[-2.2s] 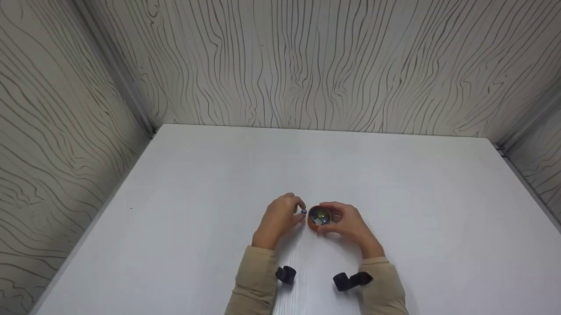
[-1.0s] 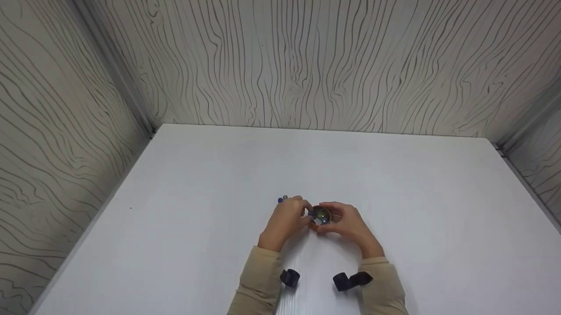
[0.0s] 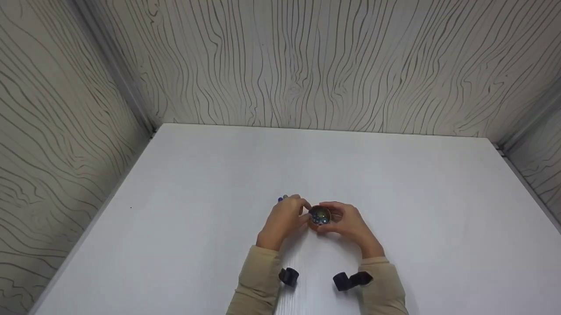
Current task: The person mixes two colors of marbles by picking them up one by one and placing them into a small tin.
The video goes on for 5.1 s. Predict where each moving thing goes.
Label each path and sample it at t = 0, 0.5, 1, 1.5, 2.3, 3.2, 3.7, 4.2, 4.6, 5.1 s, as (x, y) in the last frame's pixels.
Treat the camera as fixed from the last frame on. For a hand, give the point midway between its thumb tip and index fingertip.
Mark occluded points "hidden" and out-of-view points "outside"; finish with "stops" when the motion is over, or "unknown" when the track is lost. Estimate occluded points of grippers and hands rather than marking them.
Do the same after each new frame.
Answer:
left hand: (316, 219) (315, 218) (312, 218) (308, 216) (296, 212) (288, 212) stops

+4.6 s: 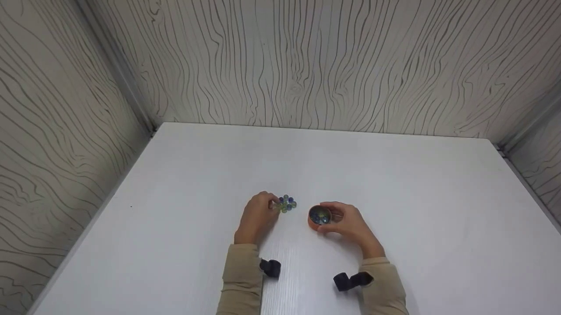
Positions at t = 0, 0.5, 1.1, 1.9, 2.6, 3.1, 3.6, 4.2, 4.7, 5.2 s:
yellow-green glass marble: (279, 207) (278, 207) (278, 207) (278, 206) (282, 205) (285, 205) (293, 206) (301, 206) (303, 208) (310, 211)
left hand: (285, 214) (285, 213) (285, 214) (285, 213) (287, 212) (292, 213) (301, 214) (308, 215) (310, 215) (316, 219)

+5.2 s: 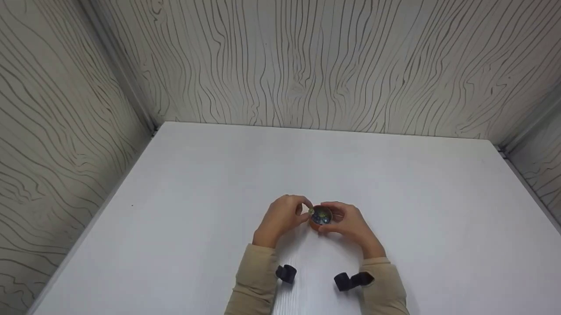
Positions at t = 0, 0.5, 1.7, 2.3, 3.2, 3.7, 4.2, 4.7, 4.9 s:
left hand: (317, 219) (320, 221) (320, 222) (316, 218) (306, 215) (300, 214) (295, 214) stops

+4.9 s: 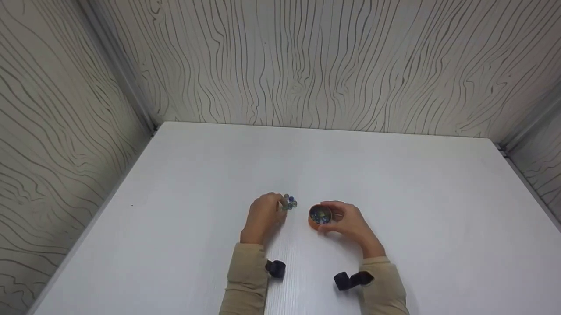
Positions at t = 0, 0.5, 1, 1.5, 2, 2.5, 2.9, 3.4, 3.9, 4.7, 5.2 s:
yellow-green glass marble: (284, 209) (284, 209) (284, 210) (284, 209) (286, 208) (288, 208) (291, 208) (295, 209) (299, 209) (308, 211) (314, 213)
left hand: (292, 215) (292, 215) (291, 216) (291, 215) (291, 215) (295, 216) (298, 216) (302, 216) (307, 217) (314, 218) (319, 220)

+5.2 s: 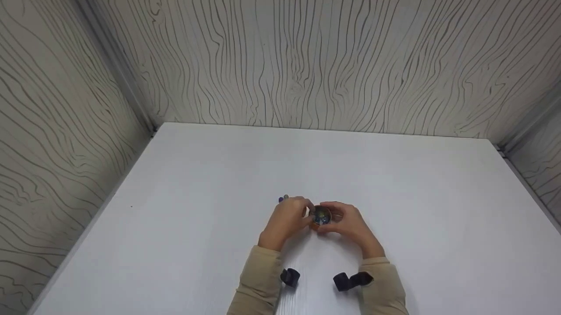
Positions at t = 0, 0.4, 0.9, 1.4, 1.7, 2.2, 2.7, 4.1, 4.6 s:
left hand: (318, 221) (319, 222) (318, 222) (317, 220) (315, 218) (311, 217) (305, 216) (297, 216) (297, 216)

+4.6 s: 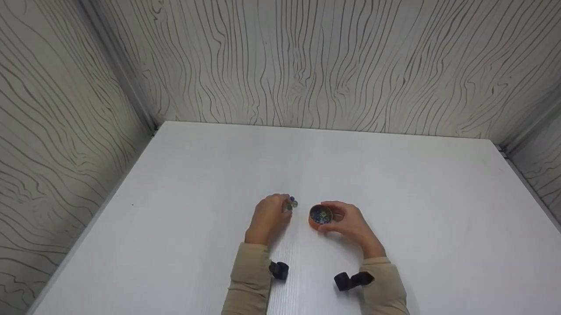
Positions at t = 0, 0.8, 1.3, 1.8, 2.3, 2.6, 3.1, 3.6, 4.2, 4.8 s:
blue glass marble: (289, 208) (289, 210) (290, 209) (291, 209) (294, 208) (296, 208) (299, 209) (301, 208) (305, 210) (310, 210)
left hand: (298, 215) (296, 217) (298, 216) (298, 215) (299, 216) (301, 216) (305, 216) (308, 216) (312, 216) (316, 218)

